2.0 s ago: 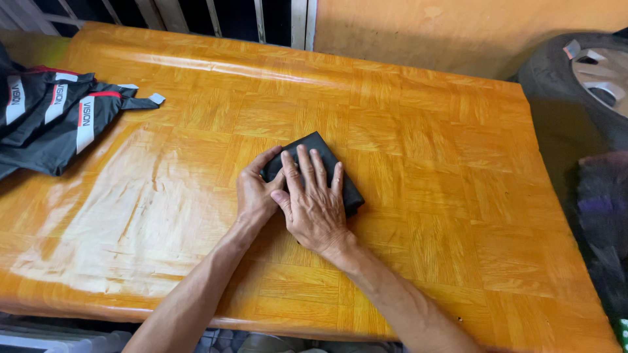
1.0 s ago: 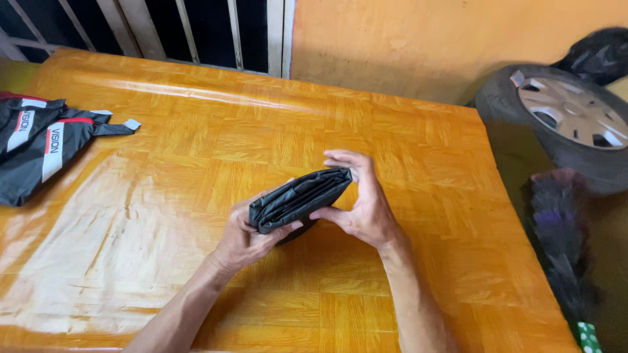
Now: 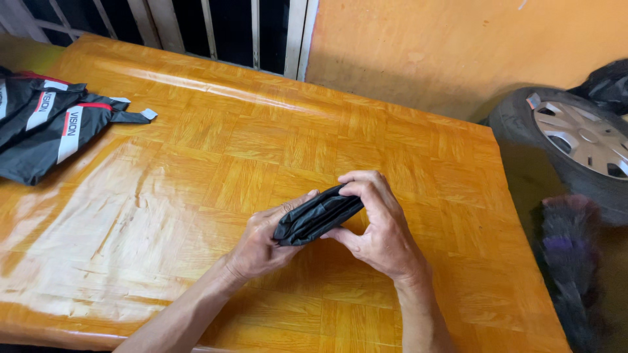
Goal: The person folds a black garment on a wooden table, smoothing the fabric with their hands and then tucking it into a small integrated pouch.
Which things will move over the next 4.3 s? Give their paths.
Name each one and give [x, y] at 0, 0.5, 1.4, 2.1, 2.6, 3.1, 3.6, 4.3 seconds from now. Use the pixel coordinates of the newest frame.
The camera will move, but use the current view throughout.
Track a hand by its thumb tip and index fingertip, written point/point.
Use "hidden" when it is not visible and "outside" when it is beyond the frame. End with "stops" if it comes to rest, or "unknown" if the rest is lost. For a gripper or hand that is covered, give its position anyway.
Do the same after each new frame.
folded black garment: [318, 216] [324, 214] [292, 203] [294, 206] [291, 209] [304, 213] [327, 199] [334, 204]
left hand: [311, 234]/[315, 196] [308, 242]/[311, 216] [300, 183]/[291, 193] [293, 207]/[246, 133] [300, 214]/[262, 164] [318, 231]/[267, 171] [331, 235]/[276, 159] [342, 217]/[341, 188]
right hand: [322, 231]/[341, 197] [283, 249]/[296, 232] [283, 191]/[311, 165] [316, 200]/[320, 173] [322, 195]/[325, 166] [348, 188]/[341, 182] [381, 170]/[369, 174] [365, 199]/[369, 181]

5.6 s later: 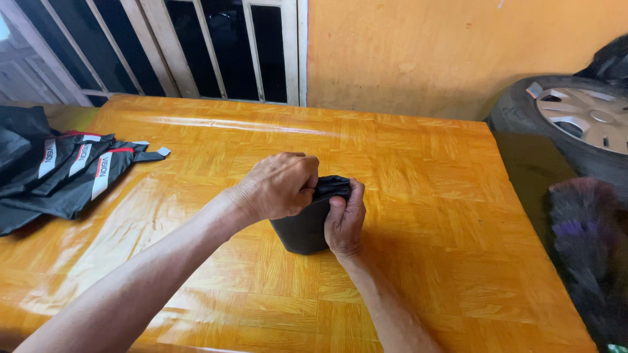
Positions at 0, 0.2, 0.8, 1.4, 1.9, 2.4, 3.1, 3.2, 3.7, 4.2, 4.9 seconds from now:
folded black garment: [308, 218] [305, 218] [306, 218] [308, 216] [316, 211] [313, 215] [308, 209] [305, 212] [308, 234] [306, 235] [301, 233]
left hand: [309, 191]/[305, 189] [306, 190]/[315, 171] [313, 191]/[313, 195] [314, 190]/[314, 194] [301, 203]/[303, 201] [297, 207]/[310, 195] [307, 194]/[291, 183] [305, 185]/[276, 158] [300, 189]/[282, 170] [318, 209]/[309, 189] [290, 179]/[288, 193]
right hand: [337, 201]/[341, 186] [335, 198]/[340, 185] [342, 201]/[342, 183] [340, 191]/[342, 180] [341, 187]/[343, 179] [342, 189]/[341, 179] [343, 180]/[342, 179] [343, 173]/[343, 179] [321, 181]/[328, 200] [323, 180]/[327, 202] [306, 175]/[319, 191]

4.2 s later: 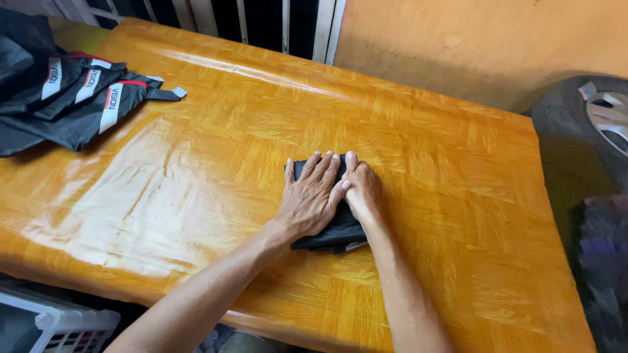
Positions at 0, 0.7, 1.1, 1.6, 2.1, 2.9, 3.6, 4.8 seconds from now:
folded black garment: [326, 208] [318, 204] [294, 193] [274, 181] [276, 180] [275, 184] [369, 206] [397, 193]
black VISION pouch with red zipper: [93, 114] [93, 114] [93, 114] [93, 114] [96, 128] [133, 175] [286, 150] [327, 125]
left hand: [347, 183]/[337, 159] [319, 145]/[311, 159] [275, 135]/[276, 149] [203, 117]/[195, 113] [133, 139]/[132, 134] [209, 166]/[205, 163] [334, 164]/[337, 151] [355, 153]/[378, 134]
right hand: [352, 151]/[350, 175] [333, 143]/[342, 162] [290, 127]/[302, 142] [258, 125]/[275, 137] [261, 125]/[275, 135] [264, 128]/[281, 143] [382, 151]/[385, 173] [376, 151]/[398, 146]

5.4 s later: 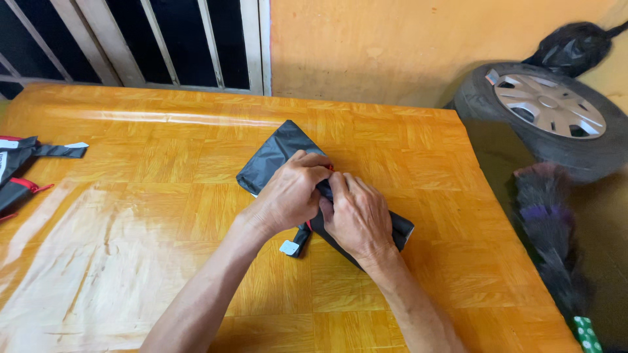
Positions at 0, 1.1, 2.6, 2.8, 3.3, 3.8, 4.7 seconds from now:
folded black garment: [358, 224] [320, 225] [321, 219] [320, 220] [327, 222] [330, 226] [335, 232]
black VISION pouch with red zipper: [282, 165] [308, 139] [324, 181] [325, 183] [325, 185] [330, 190] [318, 188]
left hand: [318, 191]/[334, 183] [318, 207]/[302, 181] [310, 217]/[316, 188] [307, 211]/[313, 194] [312, 219]/[299, 215] [321, 231]/[306, 208] [351, 255]/[349, 201]
right hand: [322, 202]/[333, 190] [337, 212]/[347, 172] [320, 223]/[326, 186] [325, 217]/[330, 188] [323, 193]/[347, 161] [310, 188]/[324, 164] [347, 160]/[332, 169]

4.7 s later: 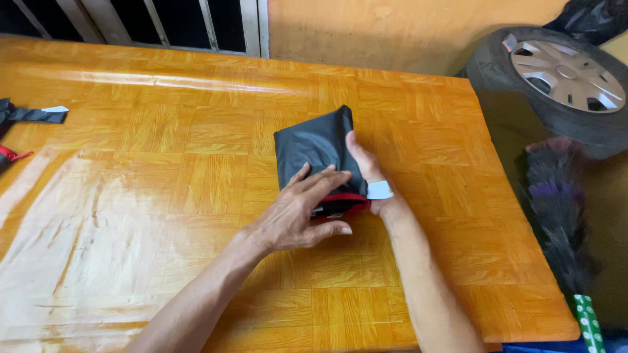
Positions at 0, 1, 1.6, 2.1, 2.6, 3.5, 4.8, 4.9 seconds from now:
folded black garment: [336, 207] [325, 219] hidden hidden [322, 223] [312, 194] [311, 165] [310, 156]
black VISION pouch with red zipper: [318, 160] [326, 172] [319, 181] [319, 182] [324, 174] [327, 156] [312, 146] [312, 155]
left hand: [352, 232]/[351, 174] [331, 181]/[312, 146] [315, 141]/[282, 147] [299, 136]/[297, 155] [320, 150]/[298, 144] [298, 199]/[309, 153] [291, 156]/[279, 142] [282, 145]/[269, 128]
right hand: [349, 129]/[332, 139] [322, 162]/[333, 136] [328, 143]/[339, 135] [331, 139]/[330, 156] [336, 146]/[350, 136] [320, 202]/[311, 155] [331, 187]/[321, 135] [335, 178]/[327, 151]

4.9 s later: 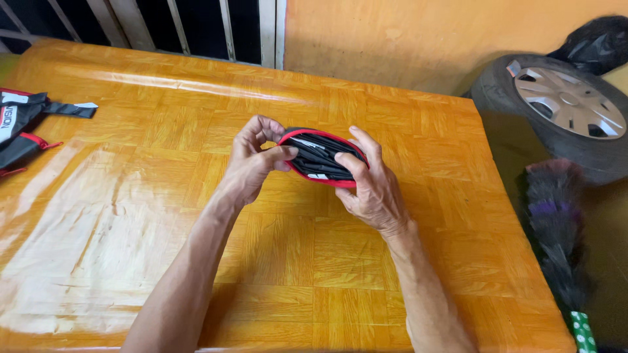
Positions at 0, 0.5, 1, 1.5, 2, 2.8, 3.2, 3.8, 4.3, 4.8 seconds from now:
folded black garment: [320, 160] [314, 161] [321, 167] hidden hidden [349, 185] [347, 193] [342, 194] [342, 188] [348, 188]
black VISION pouch with red zipper: [322, 159] [312, 178] [316, 204] [310, 206] [305, 207] [324, 209] stops
left hand: [295, 149]/[284, 132] [297, 151]/[296, 129] [307, 168]/[308, 140] [301, 161]/[304, 142] [295, 156]/[301, 143] [301, 160]/[305, 145] [303, 167]/[303, 153] [305, 171]/[302, 160] [302, 163]/[304, 151] [301, 160]/[301, 148]
right hand: [342, 182]/[337, 155] [335, 186]/[321, 155] [321, 190]/[308, 154] [312, 191]/[286, 159] [311, 194]/[290, 168] [291, 158]/[295, 171] [288, 153]/[288, 174] [283, 149]/[280, 159] [292, 142]/[297, 143] [309, 140]/[311, 150]

